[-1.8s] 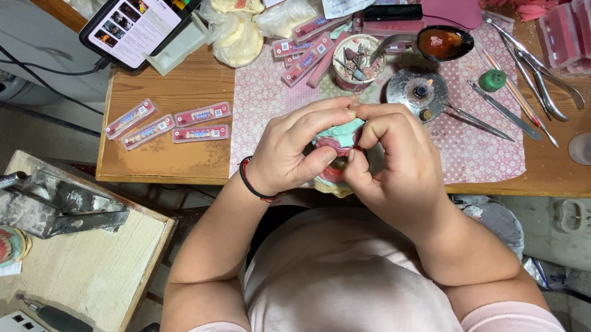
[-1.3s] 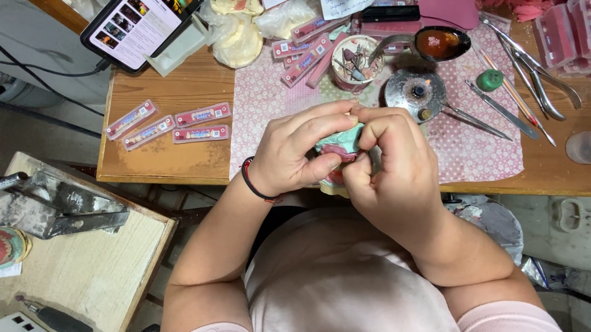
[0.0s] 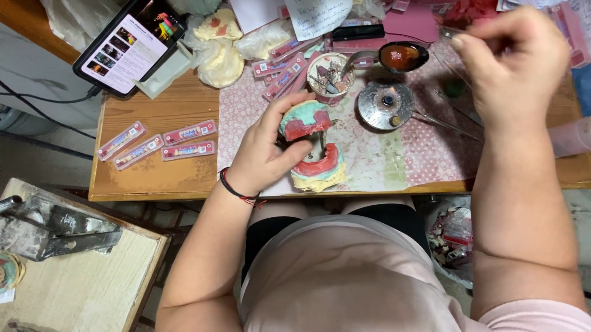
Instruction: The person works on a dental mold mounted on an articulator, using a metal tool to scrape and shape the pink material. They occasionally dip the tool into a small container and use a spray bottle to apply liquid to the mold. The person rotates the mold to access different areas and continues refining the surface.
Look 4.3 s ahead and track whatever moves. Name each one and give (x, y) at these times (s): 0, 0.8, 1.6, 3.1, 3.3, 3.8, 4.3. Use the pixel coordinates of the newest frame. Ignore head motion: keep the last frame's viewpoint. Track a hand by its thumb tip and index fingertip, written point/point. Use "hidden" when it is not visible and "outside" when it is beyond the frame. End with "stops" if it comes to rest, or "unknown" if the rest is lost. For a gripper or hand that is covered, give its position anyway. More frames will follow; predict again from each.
dental mold on articulator: (312, 146) (316, 158) (306, 164) (306, 166) (305, 167) (305, 167) (302, 172)
translucent spray bottle: (573, 137) (564, 142) (386, 162) (568, 141) stops
flat metal scalpel: (466, 113) (466, 113) (466, 113) (465, 104) (454, 103) (455, 127) (379, 145)
left hand: (309, 142)/(303, 97) (343, 128)/(354, 113) (330, 143)/(344, 128) (343, 144)/(353, 133) (343, 144)/(357, 128) (342, 143)/(360, 126) (342, 155)/(359, 141)
right hand: (458, 32)/(476, 35) (539, 146)/outside (372, 184)/(398, 142) (479, 112)/(471, 103) (477, 118)/(476, 110) (463, 137)/(456, 115) (401, 147)/(373, 137)

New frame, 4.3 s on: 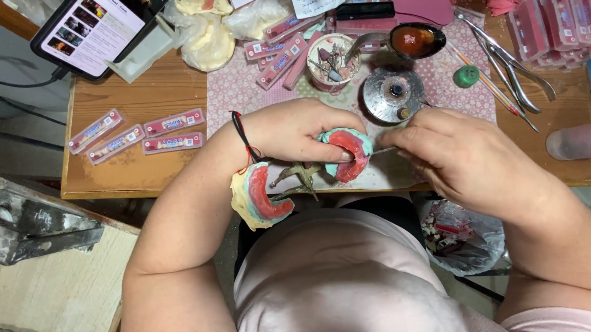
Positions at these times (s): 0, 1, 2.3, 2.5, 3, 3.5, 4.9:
flat metal scalpel: (390, 149) (382, 147) (380, 147) (380, 147) (378, 147) (377, 148) (549, 212)
left hand: (346, 158)/(365, 142) (346, 157)/(362, 143) (346, 158)/(354, 147) (346, 158)/(356, 146) (347, 156)/(360, 144) (347, 156)/(360, 144) (345, 157)/(363, 139)
right hand: (412, 150)/(382, 139) (368, 161)/(431, 154) (375, 159)/(436, 156) (374, 158)/(435, 157) (371, 163)/(424, 148) (374, 153)/(419, 144) (551, 214)/(522, 209)

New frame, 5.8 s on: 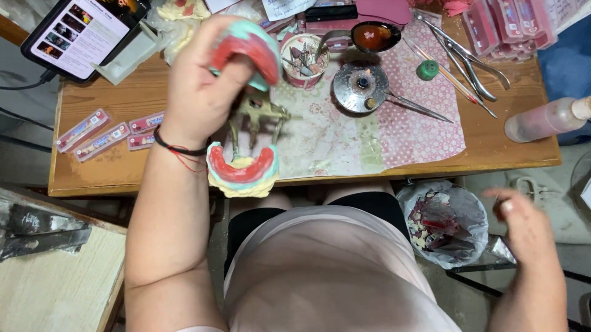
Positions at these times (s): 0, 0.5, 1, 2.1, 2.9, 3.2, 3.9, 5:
dental mold on articulator: (248, 113) (214, 85) (220, 89) (281, 115) (295, 131) (298, 137) (297, 138) (286, 131)
flat metal scalpel: (453, 119) (430, 89) (447, 98) stops
left hand: (252, 60)/(250, 30) (166, 35)/(155, 14) (176, 40)/(162, 16) (272, 76)/(261, 49) (277, 113)/(294, 80) (279, 124)/(302, 92) (278, 123)/(300, 95) (259, 95)/(282, 75)
right hand: (509, 200)/(486, 196) (452, 98)/(434, 88) (249, 198)/(246, 140) (444, 173)/(455, 174) (308, 175)/(333, 99) (307, 179)/(332, 107) (301, 181)/(329, 110) (295, 174)/(321, 144)

